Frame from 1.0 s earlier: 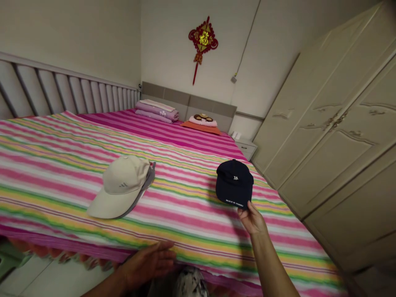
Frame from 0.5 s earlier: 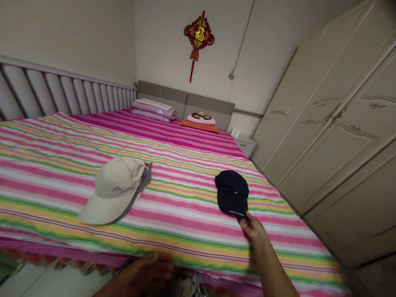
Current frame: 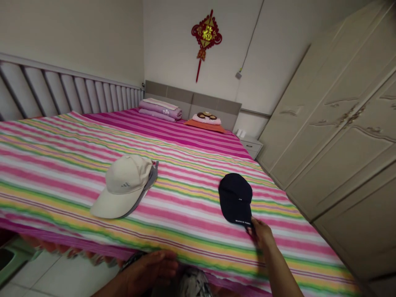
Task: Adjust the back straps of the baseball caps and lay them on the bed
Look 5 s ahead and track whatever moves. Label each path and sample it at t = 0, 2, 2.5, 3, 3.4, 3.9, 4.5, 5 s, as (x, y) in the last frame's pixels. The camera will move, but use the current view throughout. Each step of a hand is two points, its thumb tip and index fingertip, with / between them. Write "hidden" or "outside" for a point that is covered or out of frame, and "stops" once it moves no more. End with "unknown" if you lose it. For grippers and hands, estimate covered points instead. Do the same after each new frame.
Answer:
beige baseball cap: (124, 185) (124, 185) (122, 182) (120, 169) (152, 247) (160, 278) outside outside
left hand: (163, 253)/(174, 255) (104, 213)/(99, 216) (98, 205)/(95, 208) (105, 202)/(110, 186) outside/(138, 268) (114, 245)/(137, 242) (124, 253)/(139, 248) (149, 278)/(162, 265)

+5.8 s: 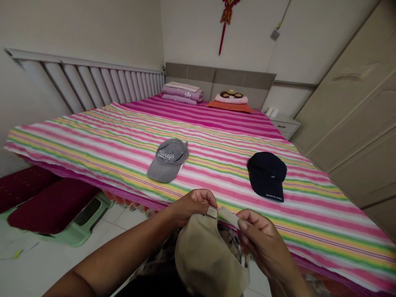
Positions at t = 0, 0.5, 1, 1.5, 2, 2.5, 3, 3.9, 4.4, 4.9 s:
beige baseball cap: (208, 257) (207, 263) stops
left hand: (216, 211)/(215, 206) (206, 229)/(211, 212) (205, 226)/(208, 212) (207, 226)/(210, 213) (208, 226)/(212, 215) (208, 226)/(213, 216) (212, 225)/(216, 215) (213, 225)/(218, 215) (213, 223)/(220, 213) (215, 223)/(219, 212)
right hand: (238, 219)/(236, 226) (233, 217)/(238, 227) (227, 220)/(231, 230) (225, 219)/(228, 229) (221, 224)/(221, 230) (219, 222)/(221, 229) (220, 219)/(222, 228) (220, 218)/(224, 228) (220, 215)/(222, 227) (220, 214)/(223, 224)

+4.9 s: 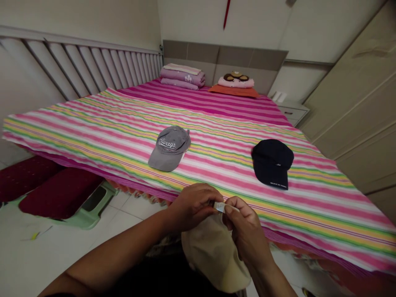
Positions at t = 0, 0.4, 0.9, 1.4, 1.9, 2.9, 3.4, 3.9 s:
beige baseball cap: (213, 251) (214, 250) (214, 251) (214, 249) (215, 246) (212, 246) (211, 242) (209, 246)
left hand: (220, 212)/(224, 201) (220, 209)/(224, 200) (220, 210)/(224, 200) (221, 210)/(224, 199) (218, 208)/(222, 198) (217, 204)/(222, 197) (212, 195)/(211, 191) (224, 208)/(220, 210)
right hand: (225, 203)/(227, 213) (230, 203)/(229, 211) (228, 202)/(228, 210) (228, 202)/(227, 208) (231, 201)/(226, 207) (217, 212)/(215, 201) (221, 212)/(218, 208) (224, 205)/(221, 201)

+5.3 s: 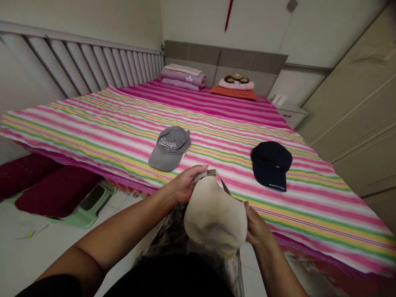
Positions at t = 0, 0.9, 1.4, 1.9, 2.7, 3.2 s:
beige baseball cap: (215, 214) (202, 206) (207, 203) (218, 207) (213, 196) (215, 194)
right hand: (244, 201)/(228, 201) (239, 168)/(226, 170) (251, 180)/(237, 177) (260, 179)/(245, 178) (233, 213)/(229, 207) (238, 211)/(234, 206)

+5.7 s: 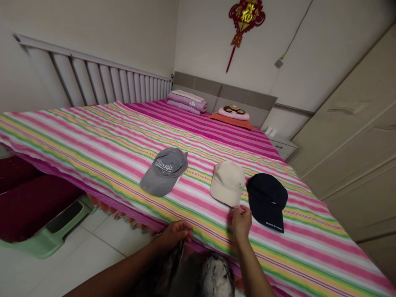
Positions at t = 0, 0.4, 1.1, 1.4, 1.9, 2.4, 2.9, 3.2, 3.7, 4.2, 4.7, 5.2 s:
gray baseball cap with white lettering: (165, 170) (165, 170) (155, 161) (145, 163) (145, 164) (147, 153) (194, 232) (196, 248) (200, 264) (198, 292) outside outside
left hand: (191, 232)/(191, 230) (170, 208)/(169, 208) (145, 174)/(145, 168) (134, 175)/(135, 169) (133, 176)/(134, 181) (140, 160)/(140, 156) (162, 258)/(175, 240) (164, 223)/(183, 218) (170, 225)/(187, 218) (192, 239)/(208, 229) (212, 240)/(214, 243) (218, 253)/(217, 250)

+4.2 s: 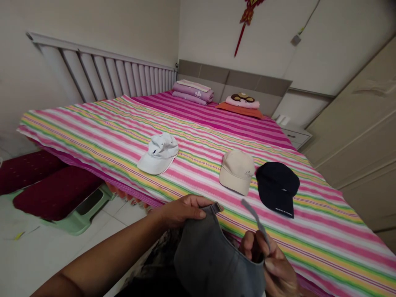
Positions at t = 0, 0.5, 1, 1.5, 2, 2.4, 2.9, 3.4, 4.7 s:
gray baseball cap with white lettering: (213, 257) (217, 269) (221, 276) (217, 275) (214, 274) stops
left hand: (205, 216)/(220, 209) (224, 217)/(226, 220) (230, 227)/(229, 225) (227, 222)/(228, 221) (225, 223)/(226, 220) (226, 224)/(226, 221) (224, 223)/(225, 220) (224, 223)/(219, 218) (216, 220)/(211, 223)
right hand: (271, 257)/(263, 251) (263, 238)/(255, 235) (244, 231)/(241, 238) (236, 227)/(233, 232) (232, 226)/(232, 235) (231, 222)/(230, 233) (229, 226)/(229, 234) (223, 229)/(225, 219) (228, 238)/(230, 236)

